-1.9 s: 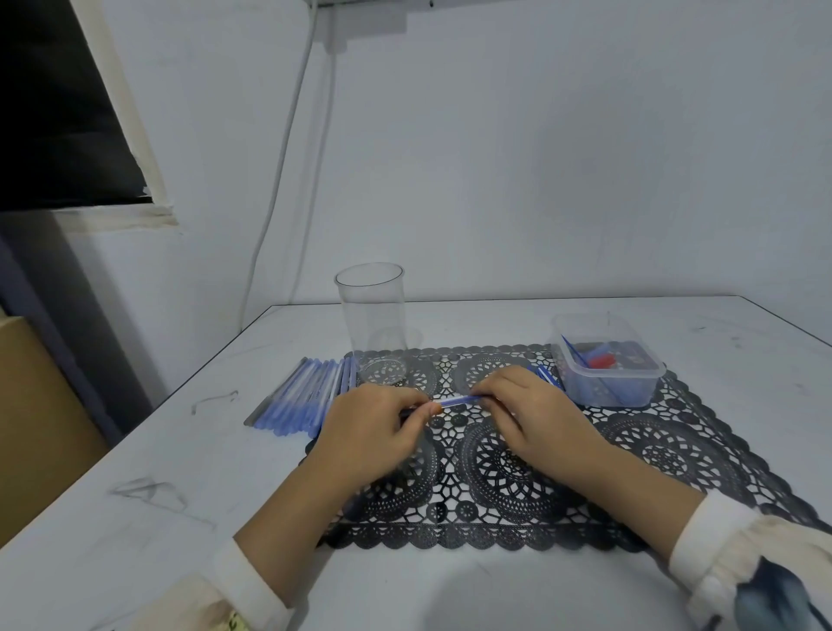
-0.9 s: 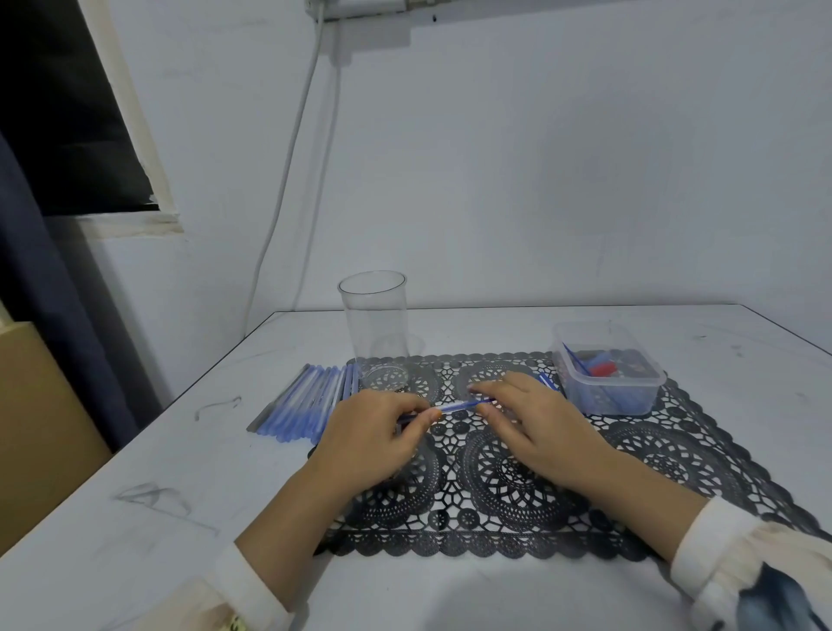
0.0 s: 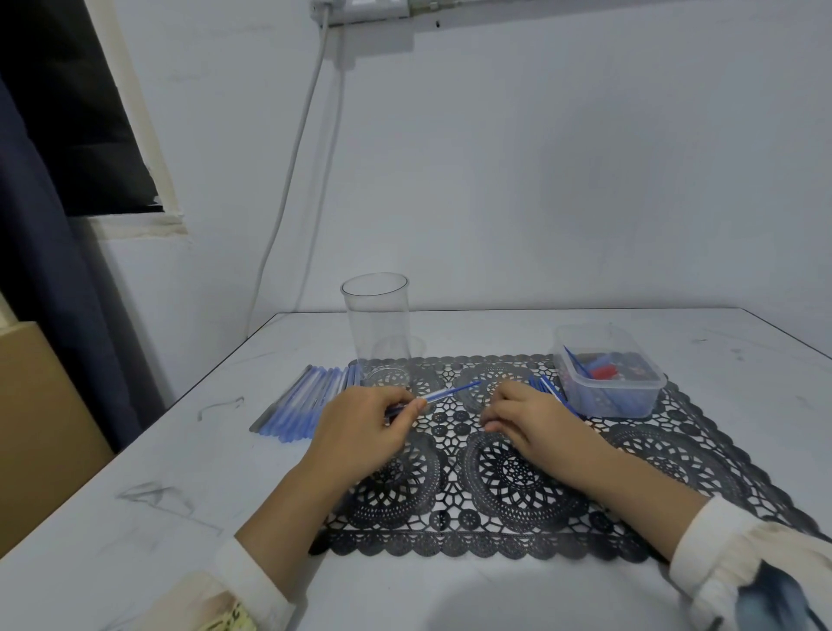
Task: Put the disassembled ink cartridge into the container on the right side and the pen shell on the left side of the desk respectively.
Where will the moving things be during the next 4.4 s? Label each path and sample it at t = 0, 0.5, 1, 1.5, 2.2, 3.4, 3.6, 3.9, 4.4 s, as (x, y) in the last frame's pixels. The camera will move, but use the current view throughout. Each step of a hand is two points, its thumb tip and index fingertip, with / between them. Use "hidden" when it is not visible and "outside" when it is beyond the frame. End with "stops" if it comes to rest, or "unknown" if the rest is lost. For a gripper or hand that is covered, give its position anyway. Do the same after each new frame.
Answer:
translucent blue pen barrel: (407, 406) (408, 407) (417, 413) (417, 413) (417, 415) (420, 419) (421, 418) (421, 413) (424, 412)
blue ink cartridge: (447, 392) (449, 394) (454, 403) (455, 404) (486, 395) (532, 414) (529, 414) (508, 420) (508, 420)
left hand: (424, 394)/(423, 400) (427, 395)/(425, 400) (438, 404)/(435, 401) (437, 403)/(432, 405) (439, 405)/(434, 403) (443, 408)/(441, 405) stops
right hand: (486, 427)/(482, 425) (477, 425)/(468, 412) (492, 397)/(473, 380) (482, 409)/(462, 392) (540, 407)/(513, 392) (558, 424)/(536, 414) (545, 398)/(529, 394) (585, 333)/(560, 332) (590, 366)/(596, 367)

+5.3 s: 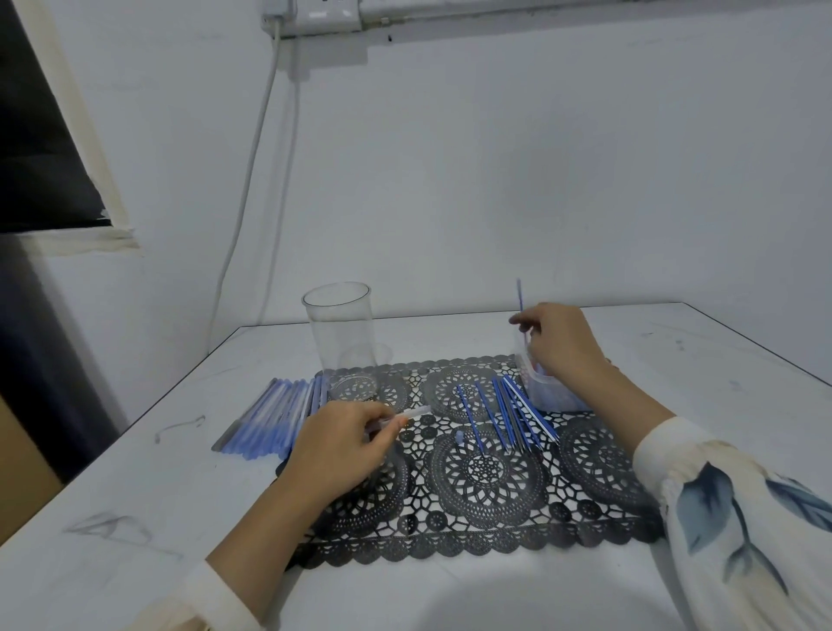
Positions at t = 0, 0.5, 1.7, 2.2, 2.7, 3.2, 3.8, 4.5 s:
blue ink cartridge with clear end: (523, 316) hidden (457, 381) (436, 389) (422, 399) (413, 414) (404, 411) (401, 409)
right hand: (539, 329)/(512, 317) (476, 370)/(451, 356) (471, 393)/(429, 376) (445, 387)/(456, 375) (451, 396)/(445, 384) (449, 402)/(418, 369) (461, 399)/(437, 381) (450, 428)/(430, 435)

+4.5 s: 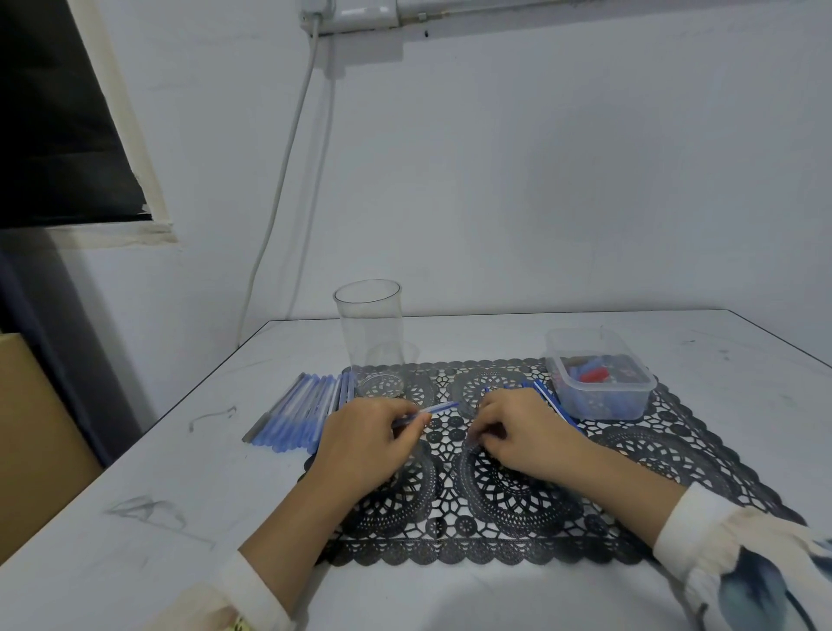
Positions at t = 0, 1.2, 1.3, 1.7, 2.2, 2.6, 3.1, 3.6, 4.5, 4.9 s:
translucent blue pen barrel: (413, 415) (423, 416) (422, 417) (423, 418) (430, 426) (427, 416) (432, 417) (433, 418) (436, 406) (399, 369)
small blue pen end cap: (477, 438) (474, 402) (473, 403) (469, 407) (475, 417) (471, 403) hidden hidden hidden hidden
left hand: (430, 408)/(428, 401) (438, 411)/(437, 409) (438, 409)/(439, 407) (442, 415)/(444, 407) (449, 422)/(449, 416) (446, 414)/(446, 409) (449, 417)/(446, 407) (450, 418)/(450, 407) (410, 418)/(432, 400) (367, 386)/(395, 360)
right hand: (479, 431)/(458, 437) (472, 402)/(469, 395) (469, 405)/(466, 397) (467, 404)/(462, 393) (469, 400)/(454, 397) (463, 406)/(453, 404) (464, 397)/(468, 422) (463, 401)/(469, 421) (460, 392)/(481, 426) (442, 411)/(438, 429)

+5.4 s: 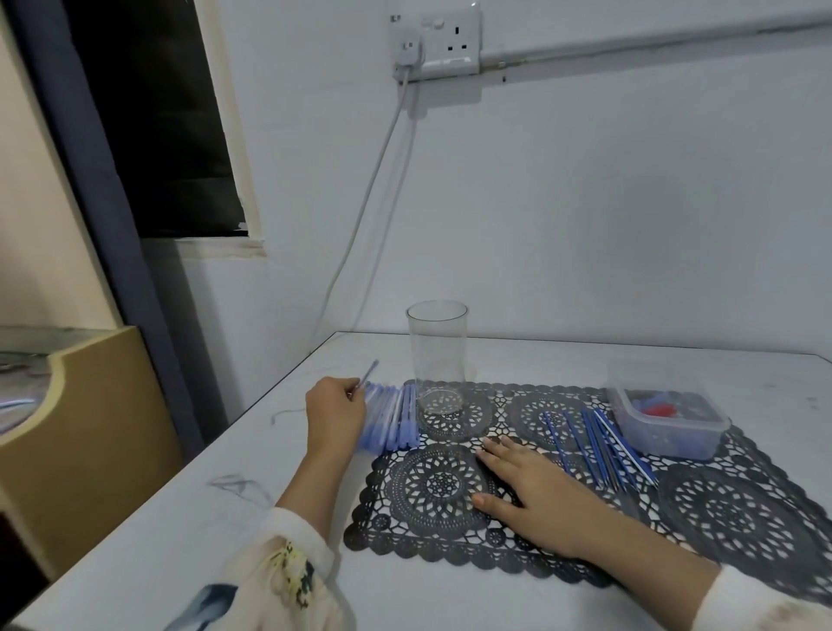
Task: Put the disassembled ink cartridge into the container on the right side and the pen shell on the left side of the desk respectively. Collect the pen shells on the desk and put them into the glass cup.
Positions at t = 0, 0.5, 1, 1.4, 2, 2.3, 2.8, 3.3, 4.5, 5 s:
blue ink cartridge: (556, 442) (556, 442) (556, 442) (556, 442) (556, 442) (578, 443) hidden hidden hidden hidden
bunch of blue ink cartridges: (594, 448) (594, 448) (594, 448) (594, 448) (594, 448) (594, 448) (590, 440) (578, 433) (552, 422) (601, 344)
bunch of blue and white ink cartridges: (625, 448) (625, 448) (625, 448) (625, 448) (625, 448) (625, 441) (615, 438) (611, 435) (633, 411) (685, 332)
left hand: (357, 385)/(356, 382) (369, 408)/(373, 408) (365, 411)/(369, 422) (365, 413)/(370, 430) (510, 423)/(508, 434) (581, 439)/(558, 455) (601, 441)/(579, 448) (566, 433)/(563, 432) (555, 422)/(553, 422) (597, 338)/(602, 341)
right hand: (476, 498)/(471, 439) (478, 499)/(471, 437) (477, 500)/(472, 439) (482, 475)/(477, 452) (645, 451)/(639, 456) (619, 449)/(639, 464) (619, 454)/(624, 450) (644, 449)/(634, 419) (648, 447)/(627, 434) (670, 358)/(657, 347)

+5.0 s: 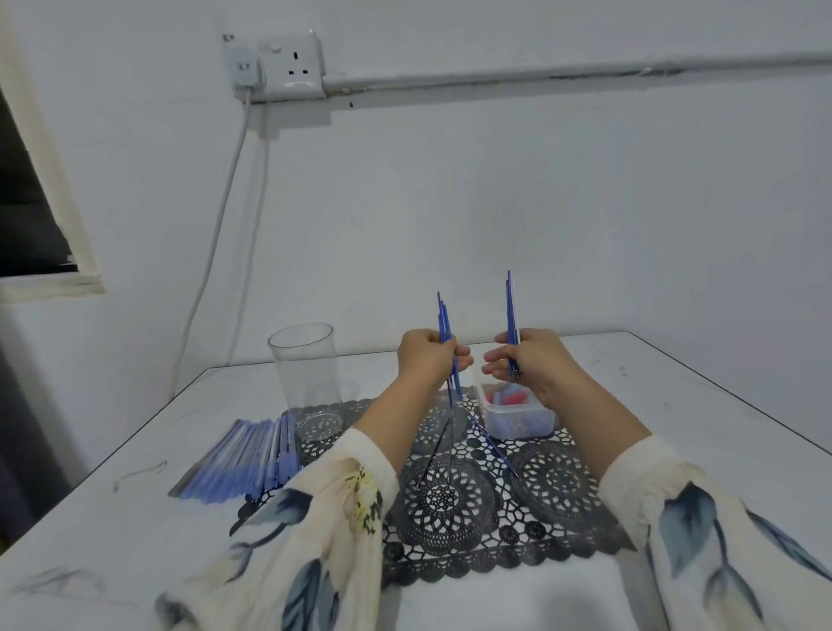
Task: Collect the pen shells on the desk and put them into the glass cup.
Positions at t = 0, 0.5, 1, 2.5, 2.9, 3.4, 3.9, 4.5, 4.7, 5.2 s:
bunch of blue ink cartridges: (449, 349) (496, 351) (506, 378) (502, 392) stops
bunch of blue and white ink cartridges: (512, 329) (519, 350) (515, 372) (514, 400) stops
pair of dark ink cartridges: (468, 449) (468, 449) (468, 449) hidden hidden (418, 404) (492, 313) (506, 390) (494, 395) (494, 395)
left hand: (450, 342)/(455, 344) (499, 351)/(501, 349) (491, 367)/(499, 364) (392, 425)/(391, 418) (393, 426)/(392, 417) (394, 427)/(394, 419) (395, 423)/(393, 411) (396, 424)/(392, 411) (395, 424)/(391, 410) (343, 390)/(358, 394)
right hand: (508, 353)/(497, 344) (525, 378)/(516, 370) (526, 380)/(523, 381) (437, 444)/(456, 440) (439, 444)/(440, 431) (419, 426)/(429, 406) (498, 333)/(477, 320) (514, 379)/(516, 361) (516, 379)/(511, 365) (435, 372)/(410, 375)

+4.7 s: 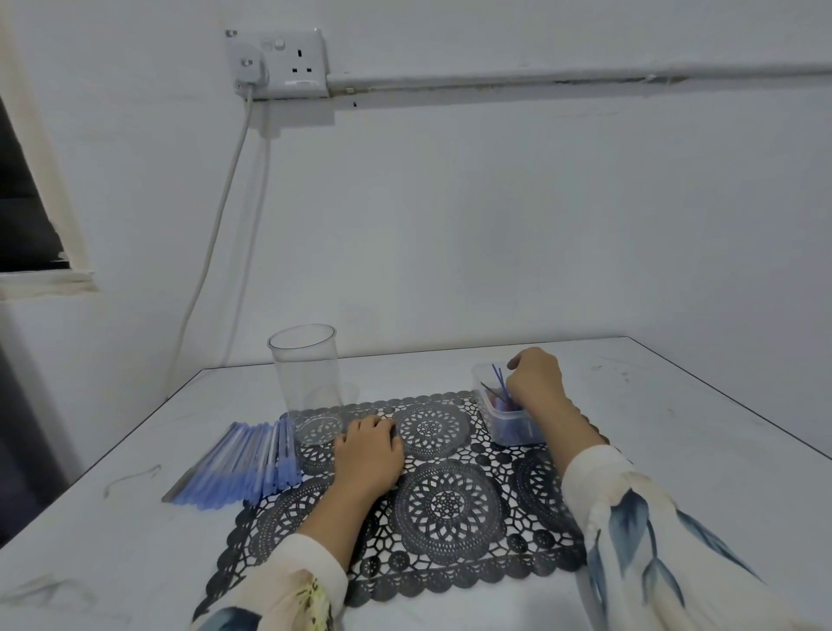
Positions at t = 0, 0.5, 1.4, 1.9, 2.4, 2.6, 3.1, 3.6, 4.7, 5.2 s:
gray pen shell: (195, 467) (195, 467) (205, 455) (188, 439) (222, 321) (247, 292) (291, 385) hidden (299, 392) (299, 392)
translucent blue pen shell: (293, 451) (290, 451) (285, 451) (314, 465) (300, 357) (304, 290) (307, 347) hidden (297, 398) (297, 398)
translucent blue pen shell: (205, 467) (205, 467) (205, 467) (205, 467) (205, 467) (205, 467) (205, 467) (205, 467) (193, 418) (228, 306)
translucent blue pen shell: (283, 454) (283, 454) (283, 454) (283, 454) (283, 454) (283, 454) (283, 454) (283, 454) (302, 420) (305, 308)
left hand: (397, 428)/(393, 414) (346, 393)/(361, 397) (180, 466)/(191, 448) (169, 466)/(174, 438) (234, 325)/(223, 319) (263, 300)/(250, 292) (293, 331)/(288, 328) (212, 406)/(213, 402) (208, 404)/(197, 401) (244, 304)/(238, 296)
right hand: (521, 383)/(515, 369) (440, 376)/(414, 378) (293, 462)/(281, 465) (328, 465)/(323, 462) (299, 362)/(288, 347) (300, 291)/(292, 282) (312, 326)/(299, 315) (282, 376)/(255, 383) (299, 423)/(300, 412) (301, 308)/(291, 304)

